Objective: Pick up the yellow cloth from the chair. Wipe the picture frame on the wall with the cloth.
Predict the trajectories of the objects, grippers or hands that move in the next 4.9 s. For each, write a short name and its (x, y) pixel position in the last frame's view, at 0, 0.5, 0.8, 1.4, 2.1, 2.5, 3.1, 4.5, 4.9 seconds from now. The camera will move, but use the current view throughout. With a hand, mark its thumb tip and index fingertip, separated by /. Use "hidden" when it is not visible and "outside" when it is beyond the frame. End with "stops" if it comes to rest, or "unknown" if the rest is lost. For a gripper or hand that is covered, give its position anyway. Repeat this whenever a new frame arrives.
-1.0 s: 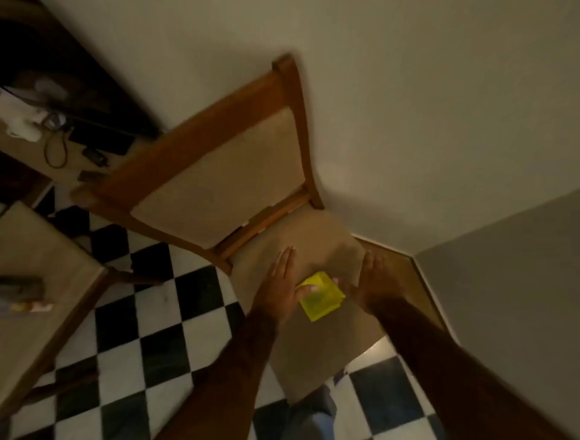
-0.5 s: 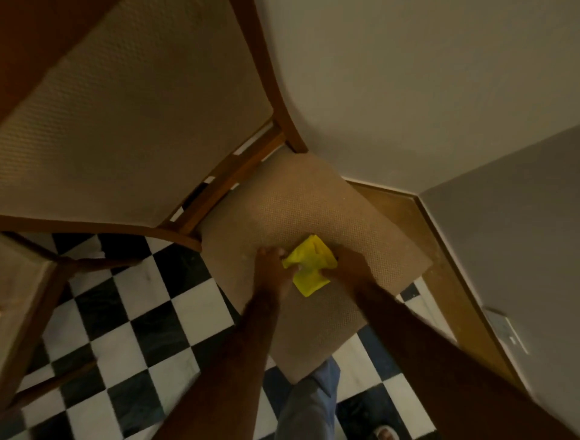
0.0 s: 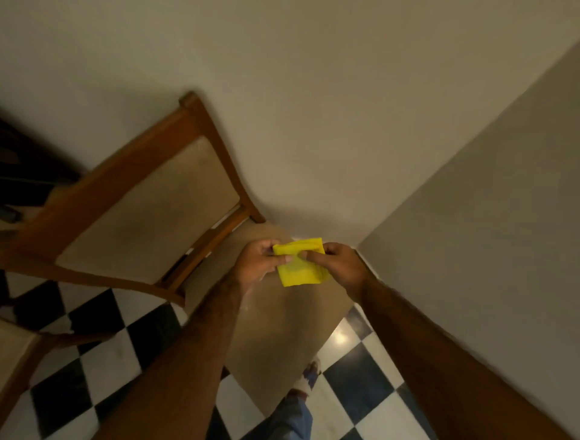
folded yellow cloth: (301, 262) (570, 194) hidden hidden hidden hidden hidden hidden hidden
left hand: (289, 262)/(287, 250) (495, 144)/(486, 121) unknown
right hand: (303, 261)/(305, 258) outside unknown

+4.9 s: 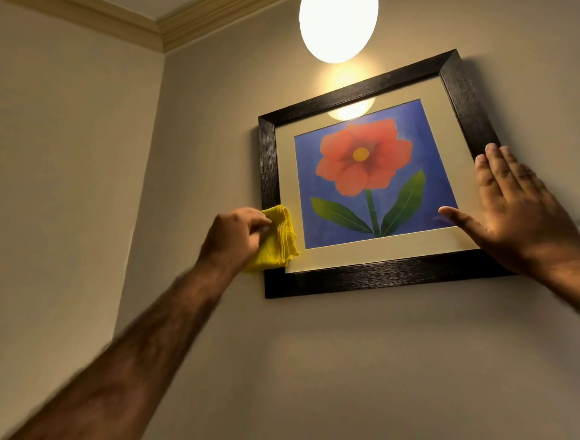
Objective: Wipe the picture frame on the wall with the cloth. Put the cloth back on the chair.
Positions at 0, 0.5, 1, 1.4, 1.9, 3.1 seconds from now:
folded yellow cloth: (269, 239) (270, 240) (237, 254) (137, 338) outside hidden
left hand: (262, 230)/(268, 221) (265, 225)/(252, 220) (223, 242)/(213, 239) (122, 328)/(117, 322) outside unknown
right hand: (447, 208)/(487, 156) (447, 209)/(487, 156) (289, 282)/(298, 241) (146, 355)/(160, 349) outside unknown

